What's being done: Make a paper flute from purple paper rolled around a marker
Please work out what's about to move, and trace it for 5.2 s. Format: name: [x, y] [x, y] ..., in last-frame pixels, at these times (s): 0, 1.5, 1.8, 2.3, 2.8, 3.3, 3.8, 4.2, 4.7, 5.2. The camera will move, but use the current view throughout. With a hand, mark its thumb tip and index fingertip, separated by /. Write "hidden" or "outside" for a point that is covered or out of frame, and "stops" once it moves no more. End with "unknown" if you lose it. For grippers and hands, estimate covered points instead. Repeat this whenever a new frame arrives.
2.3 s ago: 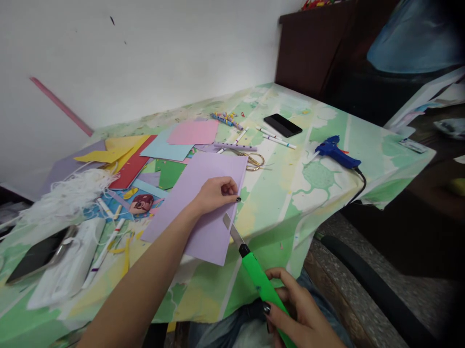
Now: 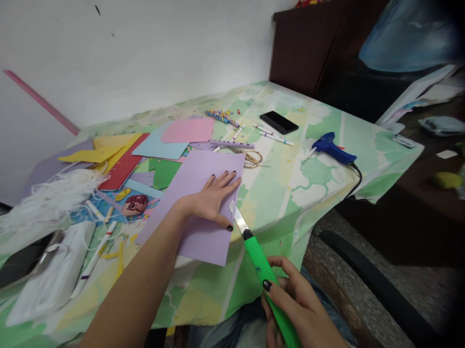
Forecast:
green utility knife: [260, 263] [259, 260] [255, 276] [251, 276] [247, 271] [250, 273] [251, 267] [251, 265] [251, 260] [252, 255]
left hand: [232, 229]/[243, 179] [234, 233]/[243, 179] [232, 239]/[245, 192] [232, 237]/[244, 193] unknown
right hand: [262, 278]/[261, 266] [261, 279]/[259, 264] [261, 297]/[256, 282] [257, 294]/[248, 292] [251, 287]/[242, 289] [256, 291]/[245, 293] [255, 283]/[245, 287] [257, 279]/[247, 285] [252, 269]/[247, 273] [253, 263]/[250, 267]

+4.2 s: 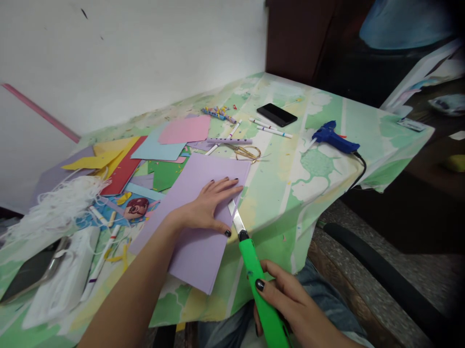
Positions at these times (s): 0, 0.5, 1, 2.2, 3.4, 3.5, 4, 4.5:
green utility knife: [252, 263] [251, 258] [252, 253] [254, 248] [249, 265] [249, 266] [250, 264] [251, 262]
large light purple paper sheet: hidden hidden hidden [190, 196] [186, 204] [185, 207] [182, 211] [183, 210]
right hand: [257, 277]/[249, 283] [252, 267]/[248, 270] [253, 261]/[251, 265] [255, 257]/[253, 260] [251, 283]/[243, 281] [251, 282]/[243, 281] [254, 282]/[246, 285] [255, 278]/[248, 285]

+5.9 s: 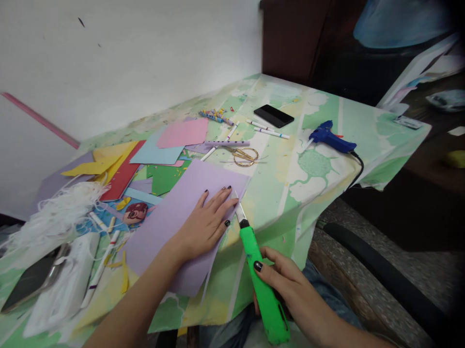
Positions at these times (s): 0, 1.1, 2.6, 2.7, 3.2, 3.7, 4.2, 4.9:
green utility knife: [253, 252] [256, 251] [257, 246] [259, 247] [260, 245] [259, 240] [260, 236] [261, 229]
left hand: [229, 222]/[239, 201] [229, 222]/[237, 205] [224, 223]/[237, 210] stops
right hand: [253, 261]/[251, 268] [258, 260]/[257, 267] [259, 254]/[256, 259] [261, 256]/[258, 262] [260, 252]/[256, 256] [261, 248]/[254, 247] [261, 242]/[253, 238] [262, 234]/[255, 231]

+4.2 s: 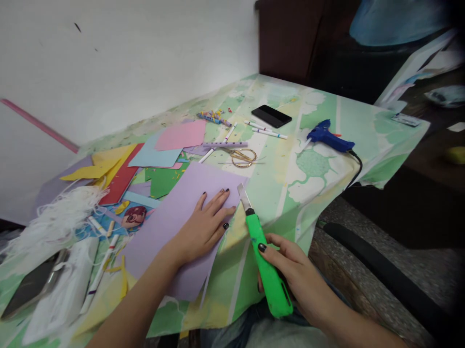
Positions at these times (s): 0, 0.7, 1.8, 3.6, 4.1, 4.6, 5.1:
green utility knife: [258, 238] [260, 231] [263, 218] [293, 155] stops
large light purple paper sheet: [180, 216] [180, 216] [180, 215] [184, 216] [162, 162] [137, 177] [137, 177]
long thin purple paper strip: hidden hidden hidden hidden [208, 215] [206, 239] [203, 249]
white marker with purple band: [209, 154] [209, 154] [209, 154] [209, 154] [209, 154] [203, 161] [200, 160]
left hand: [222, 225]/[235, 212] [223, 225]/[236, 212] [223, 225]/[236, 212] [164, 188]/[165, 190] [147, 145]/[146, 136] [219, 186]/[219, 183] [213, 185]/[217, 186]
right hand: [259, 244]/[252, 240] [259, 237]/[254, 233] [262, 221]/[259, 225] [285, 178]/[265, 162] unknown

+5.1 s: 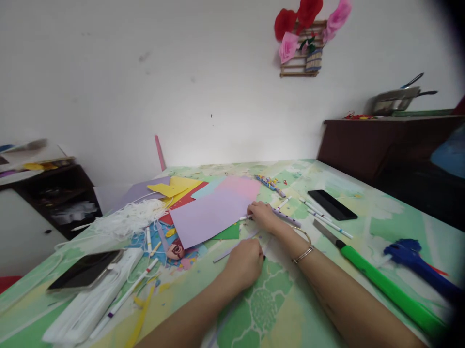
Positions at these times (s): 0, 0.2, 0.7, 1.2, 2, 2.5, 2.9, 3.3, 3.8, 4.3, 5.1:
long thin purple paper strip: [215, 335] [220, 326] [208, 337] [228, 301] [226, 304] [227, 307] [227, 302] [229, 303] [231, 298] [236, 300] [231, 299]
white marker with purple band: [247, 217] [248, 213] [275, 213] [274, 220] [263, 219] [250, 221] [249, 221] [247, 220] [251, 219] [250, 220] [247, 219]
left hand: [259, 254]/[261, 257] [257, 251]/[260, 257] [266, 260]/[262, 254] [260, 239]/[256, 240] [257, 238]/[256, 231] [250, 223]/[250, 224] [250, 224]/[250, 222] [250, 224]/[249, 220] [255, 230]/[254, 224] [253, 226]/[254, 223] [246, 226]/[251, 220]
right hand: [253, 216]/[249, 217] [252, 212]/[249, 214] [272, 224]/[271, 221] [269, 230]/[263, 227] [260, 225]/[252, 221] [250, 225]/[242, 228] [250, 222]/[240, 220] [252, 225]/[243, 214] [253, 220]/[255, 227] [253, 217]/[255, 229] [254, 224]/[250, 231]

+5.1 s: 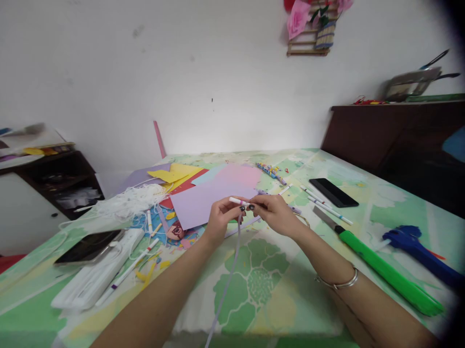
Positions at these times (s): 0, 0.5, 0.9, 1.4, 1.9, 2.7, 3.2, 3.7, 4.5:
long thin purple paper strip: [230, 277] [228, 276] [229, 275] [226, 274] [226, 274] [241, 205] [223, 221] [234, 239] [227, 199]
white marker with purple band: [246, 203] [244, 205] [248, 205] [247, 202] [247, 200] [254, 193] [254, 191] [262, 185] [253, 192]
left hand: [246, 208]/[250, 203] [247, 205]/[247, 203] [250, 208]/[252, 203] [249, 207]/[250, 203] [248, 205]/[247, 205] [248, 208]/[246, 212] [240, 203]/[234, 209] [209, 324]/[214, 324] [235, 209]/[226, 220]
right hand: [253, 207]/[249, 214] [251, 207]/[246, 212] [251, 202]/[252, 215] [252, 203]/[250, 214] [251, 201]/[253, 214] [256, 194]/[254, 207] [258, 193]/[256, 200] [265, 188]/[262, 195] [258, 193]/[258, 208]

